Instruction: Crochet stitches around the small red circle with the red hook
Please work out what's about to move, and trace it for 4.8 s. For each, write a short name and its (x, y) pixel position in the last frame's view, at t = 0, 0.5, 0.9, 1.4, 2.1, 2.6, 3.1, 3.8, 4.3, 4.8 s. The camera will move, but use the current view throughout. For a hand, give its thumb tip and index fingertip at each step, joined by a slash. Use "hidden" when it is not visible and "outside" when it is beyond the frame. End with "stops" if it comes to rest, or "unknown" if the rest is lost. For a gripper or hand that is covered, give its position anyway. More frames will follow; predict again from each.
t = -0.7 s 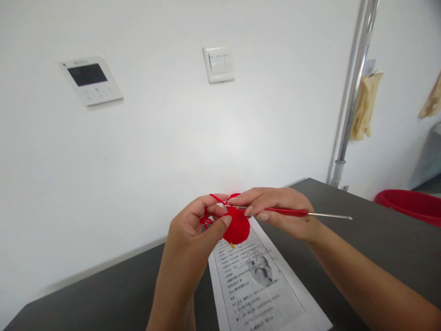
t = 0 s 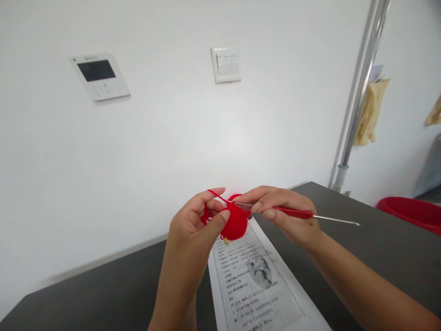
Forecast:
red-handled crochet hook: (291, 212) (290, 211) (302, 210) (305, 222) (283, 219) (267, 229) (283, 210) (283, 206) (280, 213) (269, 224)
small red crocheted circle with yellow marker: (234, 222) (233, 227) (233, 227) (232, 224) (236, 217) (232, 209) (227, 210) (234, 224) (225, 220) (227, 212)
left hand: (232, 208)/(225, 190) (232, 210)/(228, 193) (233, 213)/(231, 197) (229, 210)/(229, 197) (234, 202)/(221, 186) (231, 199)/(223, 184) (223, 202)/(226, 194) (235, 210)/(230, 205) (233, 208)/(230, 197) (229, 203)/(223, 184)
right hand: (263, 214)/(253, 214) (268, 215)/(260, 215) (272, 217)/(261, 221) (262, 215)/(249, 227) (248, 220)/(243, 213) (239, 210)/(235, 209) (248, 206)/(245, 212) (252, 211)/(248, 208) (246, 215)/(238, 215) (238, 212)/(232, 215)

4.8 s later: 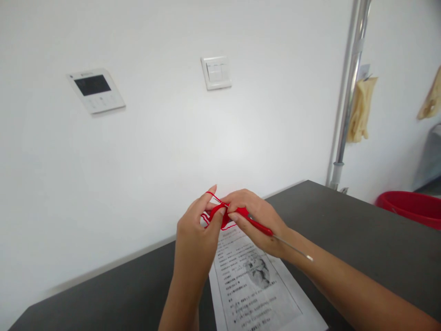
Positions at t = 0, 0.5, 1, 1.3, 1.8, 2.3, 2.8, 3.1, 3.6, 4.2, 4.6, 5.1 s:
red-handled crochet hook: (259, 226) (267, 225) (273, 222) (278, 223) (275, 219) (280, 216) (273, 229) (272, 212) (270, 209) (284, 216) (280, 229) (276, 235)
small red crocheted circle with yellow marker: (221, 216) (217, 233) (207, 232) (200, 232) (197, 236) (214, 231) (217, 231) (217, 226) (217, 232) (222, 231) (221, 229) (224, 225)
left hand: (222, 207)/(217, 189) (224, 220)/(231, 200) (219, 219)/(224, 198) (211, 218)/(222, 203) (211, 227)/(223, 213) (224, 223)/(220, 216) (231, 222)/(228, 202) (222, 213)/(222, 206) (221, 219)/(221, 210) (222, 219)/(227, 210) (220, 219)/(230, 211) (224, 214)/(216, 195)
right hand: (230, 216)/(225, 219) (230, 222)/(224, 223) (236, 224)/(230, 223) (244, 229)/(236, 230) (245, 230)/(238, 232) (247, 222)/(241, 219) (240, 230)/(227, 228) (244, 216)/(238, 216) (246, 214)/(241, 214) (246, 220)/(244, 229) (241, 226)/(236, 234) (239, 233)/(235, 230)

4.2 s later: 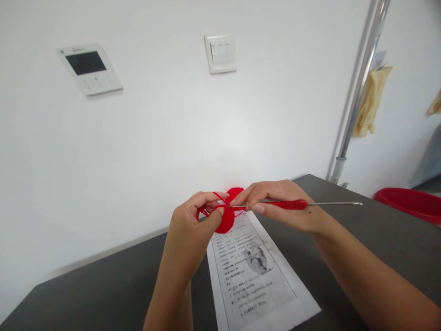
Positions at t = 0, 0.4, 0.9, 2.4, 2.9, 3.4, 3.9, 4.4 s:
red-handled crochet hook: (288, 205) (283, 218) (280, 223) (293, 195) (276, 207) (274, 212) (259, 223) (273, 229)
small red crocheted circle with yellow marker: (223, 219) (223, 217) (226, 213) (230, 213) (227, 223) (218, 215) (220, 208) (217, 224)
left hand: (224, 208)/(229, 199) (222, 208)/(233, 200) (226, 202)/(218, 183) (230, 203)/(233, 195) (235, 213)/(236, 201) (225, 203)/(225, 189) (229, 199)/(218, 178) (228, 213)/(236, 192)
right hand: (249, 208)/(246, 217) (244, 214)/(238, 222) (242, 221)/(238, 217) (258, 202)/(256, 209) (241, 213)/(237, 212) (238, 214)/(230, 214) (231, 212)/(225, 209) (236, 227)/(231, 223)

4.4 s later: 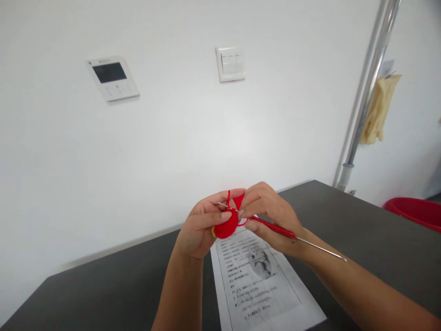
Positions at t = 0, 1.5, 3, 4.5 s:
red-handled crochet hook: (279, 229) (278, 210) (270, 194) (260, 247)
small red crocheted circle with yellow marker: (225, 223) (230, 220) (230, 206) (241, 201)
left hand: (236, 213)/(243, 194) (242, 213)/(238, 199) (235, 200)/(233, 205) (211, 187)/(206, 184)
right hand: (244, 225)/(239, 222) (250, 206)/(250, 208) (243, 195)/(241, 195) (240, 196)/(247, 207)

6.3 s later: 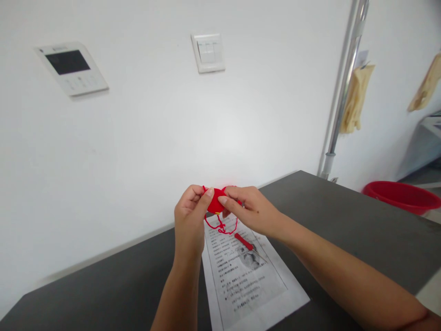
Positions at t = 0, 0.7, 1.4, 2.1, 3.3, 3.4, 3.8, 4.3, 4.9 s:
small red crocheted circle with yellow marker: (216, 200) (218, 196) (221, 195) (222, 195) (225, 198) (224, 198) (222, 195) (221, 202) (219, 206)
left hand: (214, 188)/(212, 199) (209, 181)/(217, 196) (223, 197)/(224, 207) (223, 197)/(228, 201) (221, 195)/(219, 200) (225, 196)/(219, 202) (218, 199)/(221, 198) (200, 186)/(195, 203) (217, 187)/(211, 204)
right hand: (219, 197)/(230, 213) (224, 190)/(229, 209) (223, 192)/(232, 204) (224, 190)/(230, 206) (227, 195)/(229, 199) (224, 194)/(234, 204) (224, 200)/(224, 198) (222, 198)/(224, 202) (222, 200)/(217, 208)

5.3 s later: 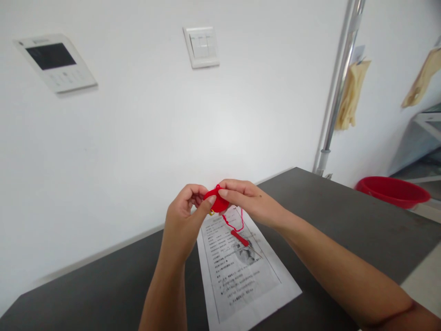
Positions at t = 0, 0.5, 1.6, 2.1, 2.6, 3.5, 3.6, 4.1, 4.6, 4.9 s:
small red crocheted circle with yellow marker: (217, 200) (209, 201) (248, 212) (250, 213) (251, 209) (244, 209) (245, 210) (233, 208) (236, 212) (223, 212)
left hand: (212, 195)/(208, 197) (212, 197)/(210, 195) (255, 208)/(248, 216) (256, 208)/(253, 215) (242, 207)/(250, 214) (237, 207)/(241, 199) (238, 209)/(240, 199) (241, 201)/(233, 195) (242, 204)/(240, 211) (223, 201)/(221, 211)
right hand: (217, 189)/(219, 204) (221, 196)/(230, 205) (236, 165)/(252, 180) (233, 169)/(248, 181) (236, 166)/(252, 181) (244, 165)/(253, 188) (244, 166)/(253, 188) (248, 151)/(264, 178) (300, 142)/(296, 188) (232, 175)/(232, 187)

